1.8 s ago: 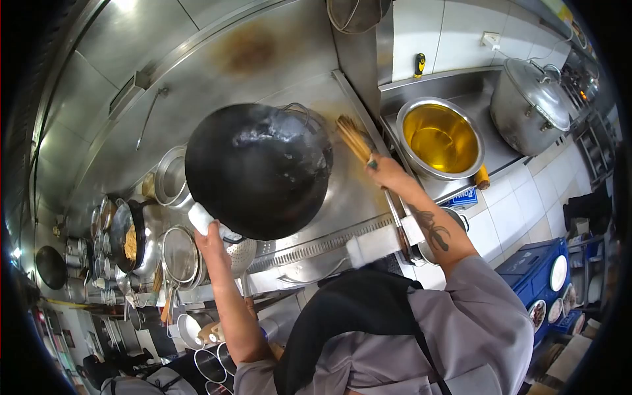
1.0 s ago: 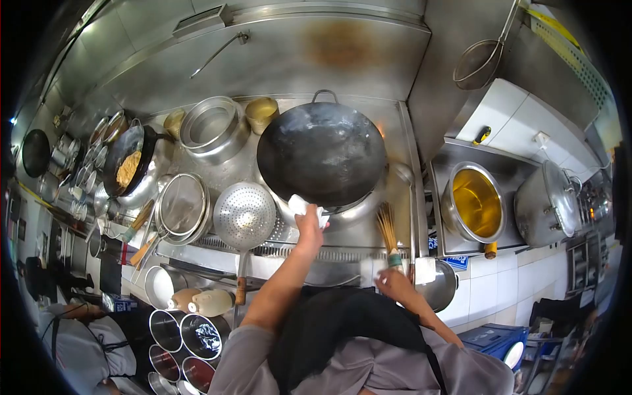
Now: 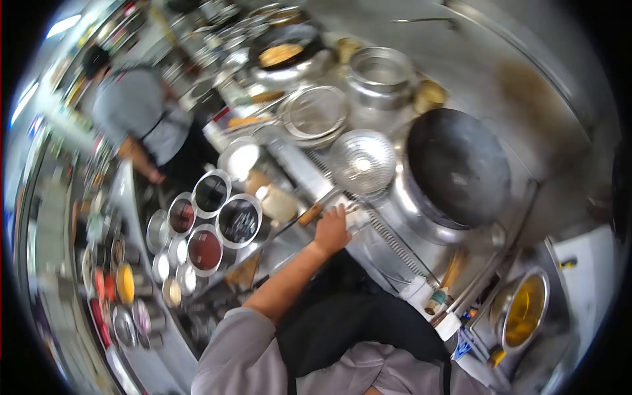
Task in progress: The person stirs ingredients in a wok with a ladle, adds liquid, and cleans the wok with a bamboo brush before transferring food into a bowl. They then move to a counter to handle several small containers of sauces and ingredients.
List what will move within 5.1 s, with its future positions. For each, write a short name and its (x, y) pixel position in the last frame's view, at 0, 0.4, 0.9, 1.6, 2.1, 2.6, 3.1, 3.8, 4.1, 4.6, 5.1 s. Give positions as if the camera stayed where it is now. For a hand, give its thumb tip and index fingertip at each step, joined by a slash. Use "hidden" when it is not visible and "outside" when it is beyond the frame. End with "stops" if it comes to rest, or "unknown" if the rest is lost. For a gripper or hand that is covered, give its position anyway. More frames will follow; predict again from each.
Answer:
left hand: (347, 233)/(340, 207) (278, 312)/(273, 311) (264, 360)/(259, 362) (256, 376)/(259, 378) (274, 387)/(277, 389) (270, 381)/(271, 381) (220, 346)/(221, 345) (181, 270)/(180, 265) (173, 239)/(178, 243) (181, 231)/(183, 235) (182, 231)/(186, 232)
right hand: (395, 308)/(400, 307) (372, 305)/(377, 300) (350, 319)/(355, 316) (344, 323)/(351, 320) (327, 303)/(334, 301) (312, 290)/(316, 285) (266, 298)/(268, 291) (250, 265)/(254, 262) (269, 258)/(272, 254) (266, 257)/(271, 253) (268, 265)/(272, 260)

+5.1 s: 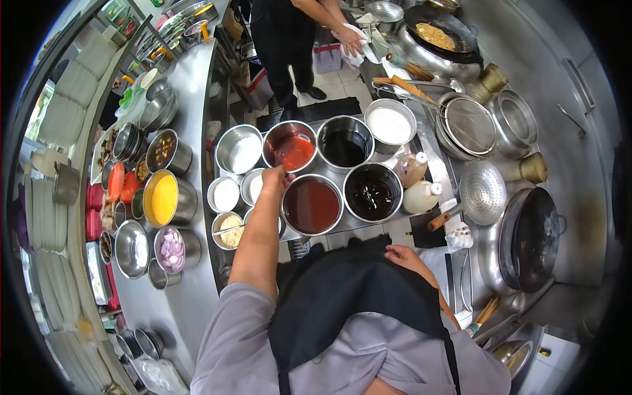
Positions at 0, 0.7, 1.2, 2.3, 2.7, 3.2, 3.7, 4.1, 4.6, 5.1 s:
steel pot of bright red sauce: (290, 146) (290, 146) (291, 140) (292, 137) (288, 134) (276, 136) (273, 133) (254, 133) (201, 221) (205, 295)
steel pot of dark red sauce: (312, 205) (312, 205) (312, 205) (312, 205) (312, 205) (312, 205) (312, 205) (312, 205) (306, 194) (291, 159)
left hand: (284, 167)/(287, 170) (288, 167)/(292, 166) (286, 159)/(289, 159) (288, 155)/(290, 156) (283, 154)/(286, 155) (275, 156)/(277, 154) (272, 153)/(275, 152) (246, 159)/(252, 162) (203, 253)/(203, 251) (217, 320)/(215, 317)
right hand: (386, 256)/(386, 249) (385, 262)/(385, 255) (387, 262)/(387, 255) (380, 252)/(381, 246) (378, 250)/(379, 244) (378, 255)/(379, 249) (373, 251)/(373, 244) (337, 230)/(334, 235) (326, 212)/(321, 221) (308, 176)/(303, 184)

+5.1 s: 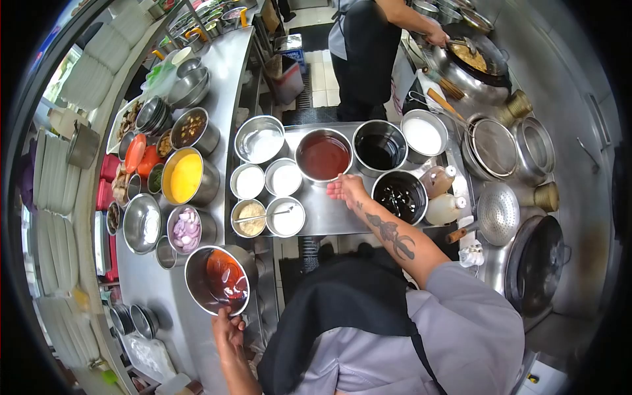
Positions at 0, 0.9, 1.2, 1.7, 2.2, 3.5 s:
steel pot of bright red sauce: (218, 280) (222, 283) (223, 271) (235, 270) (245, 261) (396, 191)
steel pot of dark red sauce: (324, 155) (313, 136) stops
steel pot of glossy black sauce: (399, 197) (399, 197) (400, 199) (392, 184) (366, 189) (336, 192)
left hand: (227, 308)/(225, 304) (231, 311)/(229, 307) (230, 301)/(228, 298) (239, 299)/(237, 296) (248, 293)/(247, 289) (382, 215)/(383, 216)
right hand: (339, 174)/(334, 181) (368, 224)/(364, 230) (417, 225)/(411, 228) (406, 206)/(400, 207) (383, 209)/(379, 210) (412, 259)/(407, 257)

